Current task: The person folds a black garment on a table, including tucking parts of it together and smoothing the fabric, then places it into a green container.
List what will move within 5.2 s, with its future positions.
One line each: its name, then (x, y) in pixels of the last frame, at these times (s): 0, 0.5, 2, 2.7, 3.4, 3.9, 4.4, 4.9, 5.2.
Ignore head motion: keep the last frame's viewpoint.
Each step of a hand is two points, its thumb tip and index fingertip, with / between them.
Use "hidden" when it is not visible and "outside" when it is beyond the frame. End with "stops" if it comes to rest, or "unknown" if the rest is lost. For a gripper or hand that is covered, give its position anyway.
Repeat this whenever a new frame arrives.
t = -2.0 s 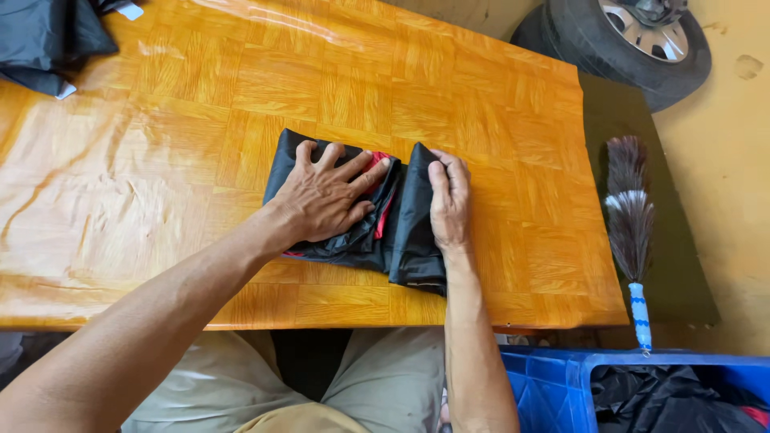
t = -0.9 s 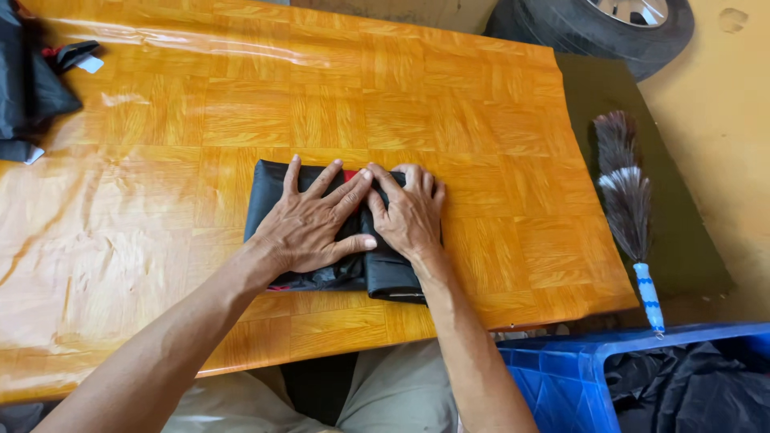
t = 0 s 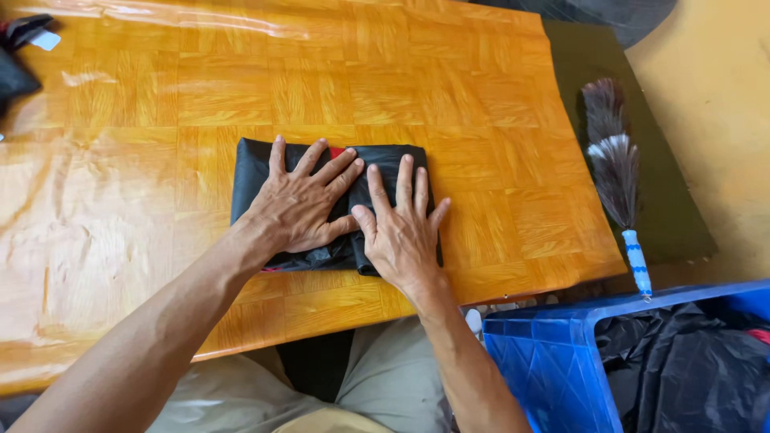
black garment with red trim: (339, 207) (337, 206) (310, 205) (287, 205) (274, 211) (274, 210) (300, 268) (299, 289) (289, 291)
left hand: (364, 221)/(361, 163) (369, 228)/(362, 161) (329, 190)/(327, 173) (267, 198)/(249, 145) (261, 231)/(239, 161) (243, 158)/(220, 150) (220, 258)/(230, 200) (272, 276)/(246, 231) (285, 287)/(238, 225)
right hand: (356, 208)/(372, 168) (330, 247)/(364, 182) (341, 131)/(349, 135) (306, 156)/(301, 134) (263, 167)/(262, 149) (248, 176)/(250, 153) (320, 250)/(343, 208) (319, 304)/(351, 208) (277, 320)/(311, 200)

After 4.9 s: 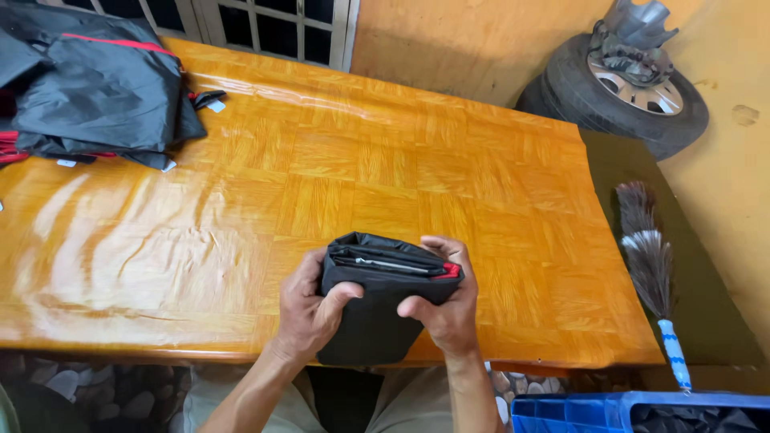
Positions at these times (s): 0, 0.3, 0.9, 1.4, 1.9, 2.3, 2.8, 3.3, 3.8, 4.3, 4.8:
black garment with red trim: (379, 298) (376, 294) (386, 280) (377, 266) (387, 237) (394, 247) (379, 289) (360, 277) (366, 261) (369, 260) (371, 274)
left hand: (360, 285)/(344, 250) (367, 296)/(340, 245) (356, 217)/(334, 178) (347, 209)/(348, 204) (337, 226)/(332, 219) (405, 247)/(389, 201) (388, 212)/(378, 221) (346, 203)/(345, 222) (361, 198)/(350, 217) (360, 201)/(349, 219) (366, 200)/(354, 218)
right hand: (398, 307)/(427, 243) (377, 304)/(409, 228) (377, 190)/(392, 176) (367, 226)/(380, 198) (369, 291)/(366, 235) (403, 278)/(414, 235) (392, 245)/(400, 226) (361, 220)/(377, 232) (359, 214)/(373, 208) (353, 226)/(371, 200) (359, 222)/(374, 230)

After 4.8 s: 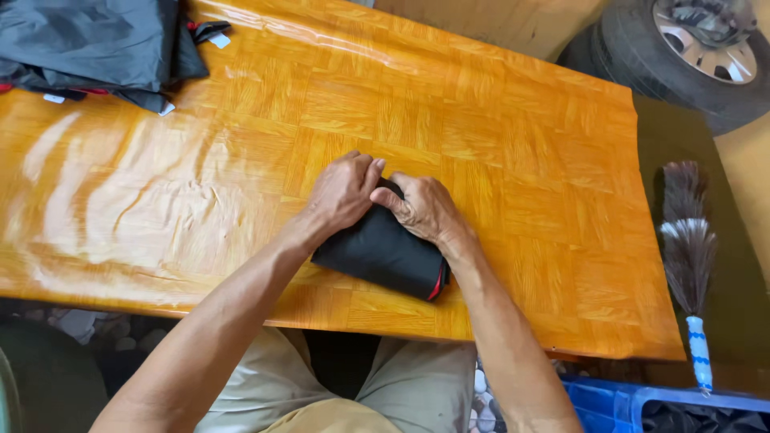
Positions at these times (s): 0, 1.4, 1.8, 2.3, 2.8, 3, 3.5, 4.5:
black garment with red trim: (383, 244) (361, 216) (359, 217) (368, 209) (472, 245) (491, 258) (488, 255) (491, 251)
black VISION pouch with red zipper: (90, 38) (90, 38) (90, 38) (80, 0) (242, 136) (273, 188) (253, 182) (182, 107)
black pouch with red zipper: hidden hidden hidden hidden hidden (202, 228) (111, 68) (111, 68)
left hand: (383, 162)/(368, 181) (342, 139)/(336, 145) (345, 149)/(330, 138) (150, 69)/(147, 73) (296, 217)/(294, 212) (309, 252)/(306, 230) (214, 125)/(197, 117) (162, 19)/(167, 1)
right hand: (373, 188)/(389, 196) (380, 158)/(388, 169) (377, 155)/(388, 168) (389, 160)/(394, 171) (496, 196)/(496, 206) (522, 208)/(518, 217) (518, 207)/(516, 212) (512, 204)/(510, 209)

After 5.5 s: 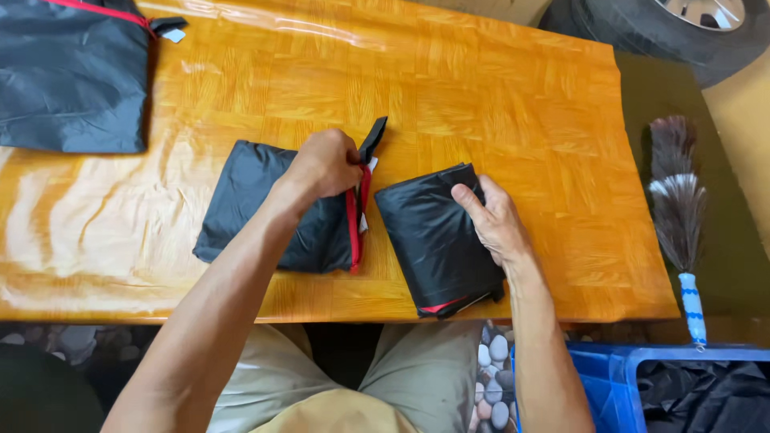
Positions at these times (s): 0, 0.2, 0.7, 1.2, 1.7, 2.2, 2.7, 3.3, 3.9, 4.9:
black garment with red trim: (437, 241) (419, 245) (405, 240) (392, 244) (367, 267) (375, 267) (385, 254) (414, 298) hidden hidden
black VISION pouch with red zipper: (283, 207) (278, 208) (280, 149) (249, 152) (243, 172) (249, 177) (343, 95) (434, 187) (453, 259) (422, 216)
left hand: (361, 177)/(359, 168) (360, 176)/(363, 170) (366, 146)/(376, 133) (341, 158)/(352, 140) (326, 184)/(333, 185) (335, 194)/(339, 191) (345, 216)/(306, 172) (385, 297)/(375, 269) (386, 328)/(378, 205) (399, 267)/(386, 206)
right hand: (447, 184)/(457, 174) (427, 191)/(438, 188) (390, 186)/(419, 175) (355, 208)/(370, 180) (340, 218)/(353, 196) (349, 214)/(358, 192) (410, 205)/(461, 184) (470, 294)/(474, 266) (450, 319)/(478, 262) (439, 255)/(460, 200)

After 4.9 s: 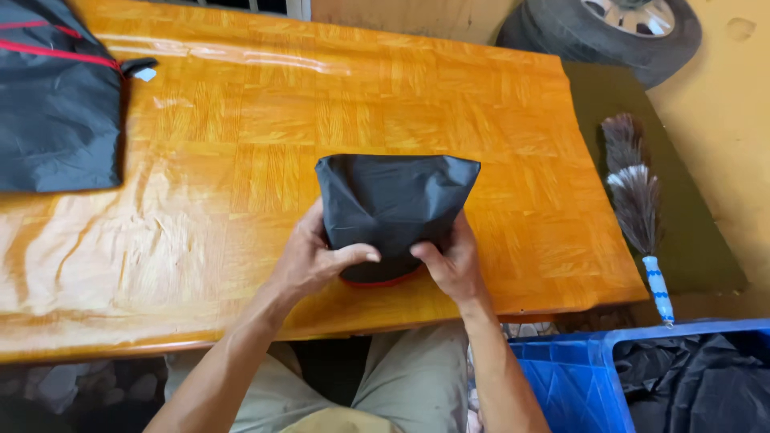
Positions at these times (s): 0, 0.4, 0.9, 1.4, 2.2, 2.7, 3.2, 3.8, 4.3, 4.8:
black VISION pouch with red zipper: (391, 214) (371, 192) (366, 191) (365, 195) (364, 191) (366, 195) (367, 191) (383, 202) (378, 201) (377, 198)
left hand: (377, 267)/(360, 210) (369, 207)/(326, 177) (343, 239)/(350, 219) (348, 240)/(337, 244) (370, 208)/(359, 160) (372, 249)/(365, 190) (370, 247)/(333, 178) (436, 266)/(439, 248) (373, 204)/(363, 156) (377, 208)/(380, 164)
right hand: (415, 252)/(431, 199) (392, 201)/(438, 159) (376, 242)/(384, 207) (344, 190)/(358, 152) (361, 203)/(375, 155) (372, 222)/(386, 172) (361, 176)/(379, 142) (463, 174)/(459, 157) (375, 180)/(385, 152) (378, 191)/(384, 159)

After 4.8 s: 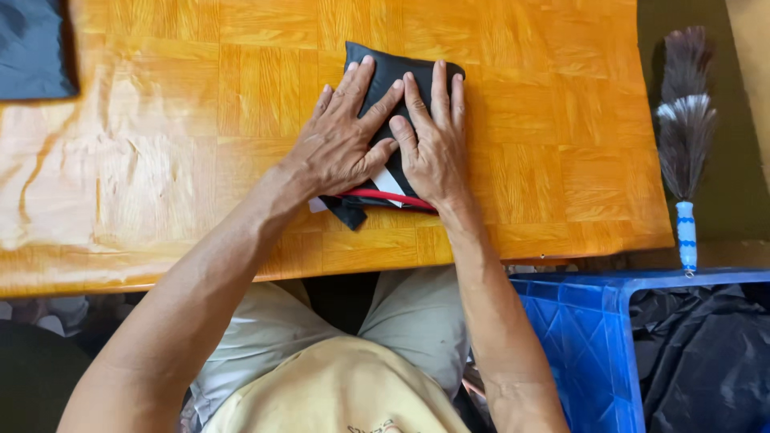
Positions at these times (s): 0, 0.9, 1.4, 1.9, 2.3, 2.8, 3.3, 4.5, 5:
black VISION pouch with red zipper: (395, 130) (400, 126) (397, 129) (392, 125) (391, 124) (392, 121) (389, 120) stops
left hand: (395, 143)/(400, 85) (337, 187)/(335, 183) (338, 188)/(336, 190) (344, 184)/(377, 164) (347, 177)/(386, 158) (344, 184)/(376, 162) (345, 187)/(375, 162) (348, 189)/(380, 161) (350, 180)/(383, 161)
right hand: (396, 121)/(405, 79) (372, 203)/(369, 170) (353, 119)/(375, 59) (350, 108)/(397, 44) (353, 101)/(394, 42) (377, 204)/(378, 154) (391, 196)/(385, 185) (403, 186)/(401, 179) (407, 123)/(434, 66)

